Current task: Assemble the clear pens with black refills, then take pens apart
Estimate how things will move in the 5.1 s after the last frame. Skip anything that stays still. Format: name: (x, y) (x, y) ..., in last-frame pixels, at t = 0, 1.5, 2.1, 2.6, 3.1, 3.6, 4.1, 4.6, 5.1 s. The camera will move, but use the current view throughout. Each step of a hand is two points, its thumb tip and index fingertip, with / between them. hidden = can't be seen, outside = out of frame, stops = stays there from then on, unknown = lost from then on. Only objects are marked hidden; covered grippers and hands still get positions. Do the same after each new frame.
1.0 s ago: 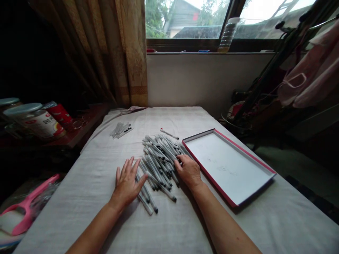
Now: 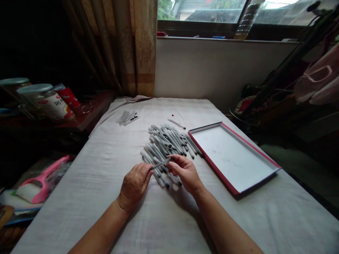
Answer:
clear pen barrel: (160, 164) (160, 166) (160, 167) (160, 166) (160, 167) (158, 167) (153, 168) (139, 154) (131, 156)
left hand: (153, 172)/(153, 168) (152, 173)/(153, 171) (152, 173)/(153, 171) (152, 172)/(153, 170) (151, 172)/(152, 170) (149, 172)/(151, 171) (148, 172)/(145, 174) (136, 162)/(137, 168) (136, 159)/(139, 160)
right hand: (167, 163)/(166, 159) (173, 161)/(170, 161) (174, 162)/(171, 166) (173, 163)/(168, 163) (172, 164)/(168, 162) (171, 165)/(167, 164) (168, 165)/(165, 164) (154, 173)/(152, 174) (150, 174)/(148, 175)

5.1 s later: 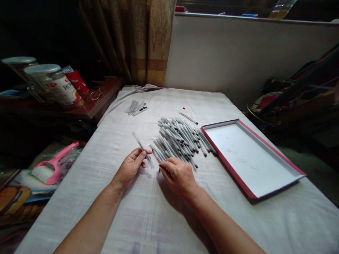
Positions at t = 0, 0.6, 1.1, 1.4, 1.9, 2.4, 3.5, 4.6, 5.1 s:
clear pen barrel: (142, 149) (145, 154) (144, 158) (146, 158) (150, 158) (162, 151) (184, 143) (216, 134) (178, 152)
left hand: (149, 152)/(150, 153) (146, 150)/(150, 154) (144, 150)/(144, 153) (145, 151)/(146, 154) (149, 152)/(153, 152) (144, 154)/(146, 149) (136, 155)/(135, 160) (158, 161)/(159, 163) (140, 155)/(139, 156)
right hand: (161, 168)/(158, 168) (155, 169)/(155, 178) (151, 170)/(154, 172) (153, 171)/(155, 174) (156, 170)/(159, 178) (174, 152)/(172, 151) (199, 141)/(198, 143) (215, 123)/(209, 136) (155, 160)/(158, 164)

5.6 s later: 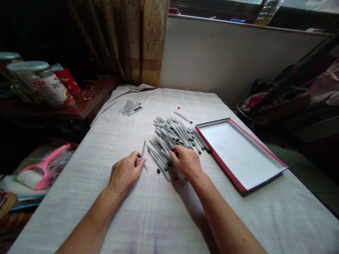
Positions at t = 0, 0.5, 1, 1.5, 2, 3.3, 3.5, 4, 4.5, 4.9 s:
clear pen barrel: hidden hidden (160, 157) (160, 158) (160, 157) (162, 160) (161, 160) (155, 157) (151, 158) (152, 159)
small black end cap: hidden hidden hidden hidden hidden hidden hidden (171, 157) (156, 172) (157, 179)
left hand: (143, 160)/(140, 159) (146, 157)/(146, 153) (151, 161)/(150, 157) (151, 162)/(150, 159) (151, 163)/(150, 162) (154, 165)/(153, 164) (153, 165)/(152, 164) (147, 162)/(146, 165) (145, 161)/(145, 160) (146, 161)/(145, 160)
right hand: (169, 152)/(170, 155) (172, 156)/(172, 157) (173, 157)/(172, 158) (174, 156)/(173, 160) (176, 158)/(174, 157) (175, 155)/(174, 164) (174, 159)/(171, 159) (171, 160)/(167, 158) (157, 170)/(155, 169) (168, 157)/(165, 156)

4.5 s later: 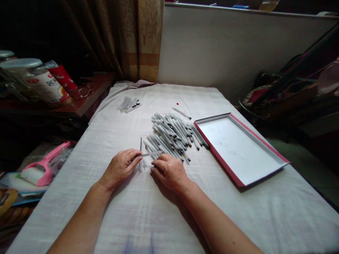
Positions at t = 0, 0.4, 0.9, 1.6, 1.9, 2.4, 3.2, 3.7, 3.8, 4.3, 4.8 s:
clear pen barrel: (148, 155) (149, 155) (126, 145) (134, 142) (135, 142) (138, 143) (150, 148) (142, 152) (141, 154) (157, 162) (156, 160)
black ink refill: hidden hidden (161, 144) (142, 154) (139, 152) (133, 150) (137, 146) stops
small black end cap: (153, 168) (154, 175) stops
left hand: (141, 157)/(142, 156) (142, 158)/(142, 157) (124, 149)/(123, 147) (126, 149)/(129, 144) (128, 149)/(128, 143) (132, 149)/(134, 144) (139, 154)/(141, 151) (144, 152)/(145, 152) (141, 151)/(145, 153) (156, 164)/(155, 174) (156, 162)/(150, 172)
right hand: (154, 167)/(152, 166) (164, 153)/(162, 152) (177, 146)/(177, 148) (153, 170)/(152, 173) (147, 171)/(147, 174) (133, 171)/(138, 168) (163, 156)/(164, 151) (156, 164)/(155, 165) (154, 165)/(153, 168) (159, 153)/(160, 159) (161, 149)/(159, 155)

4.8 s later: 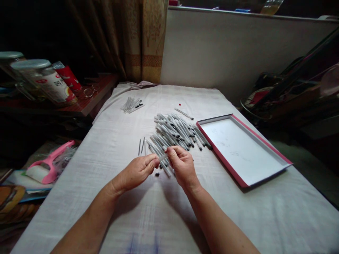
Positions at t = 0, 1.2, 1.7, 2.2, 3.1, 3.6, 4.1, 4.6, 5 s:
clear pen barrel: (160, 159) (160, 144) stops
left hand: (161, 161)/(155, 171) (145, 151)/(145, 151) (154, 152)/(152, 148) (159, 144)/(157, 139) (163, 159)/(164, 155) (163, 160)/(163, 158) (163, 161)/(163, 161) (161, 162)/(161, 169) (160, 161)/(162, 163)
right hand: (166, 148)/(164, 154) (159, 165)/(159, 160) (168, 160)/(166, 155) (176, 156)/(177, 148) (181, 156)/(180, 153) (186, 151)/(184, 154) (187, 153)/(185, 150) (186, 155)/(183, 153) (186, 152)/(186, 162)

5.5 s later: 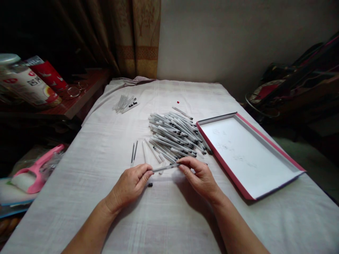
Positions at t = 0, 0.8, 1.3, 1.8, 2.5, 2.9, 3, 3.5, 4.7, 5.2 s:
clear pen barrel: (164, 168) (163, 167) (163, 168) (163, 168) (163, 167) (151, 161) (150, 161) (159, 164) (132, 157) (112, 143)
black ink refill: hidden hidden hidden hidden hidden hidden hidden hidden (166, 159) (153, 158)
small black end cap: hidden hidden hidden hidden hidden (170, 168) (162, 175) (161, 184) stops
left hand: (151, 172)/(153, 176) (151, 172)/(153, 175) (151, 172)/(153, 176) (151, 173)/(153, 176) (152, 173)/(153, 176) (145, 166)/(145, 171) (145, 166)/(146, 169) (150, 171)/(153, 169) (131, 157)/(126, 155) (107, 145)/(103, 145)
right hand: (180, 165)/(176, 166) (179, 166)/(175, 162) (180, 165)/(176, 165) (179, 163)/(178, 169) (180, 165)/(176, 167) (171, 171)/(167, 170) (163, 178)/(160, 176) (169, 169)/(166, 162) (177, 160)/(177, 161) (157, 168)/(156, 169)

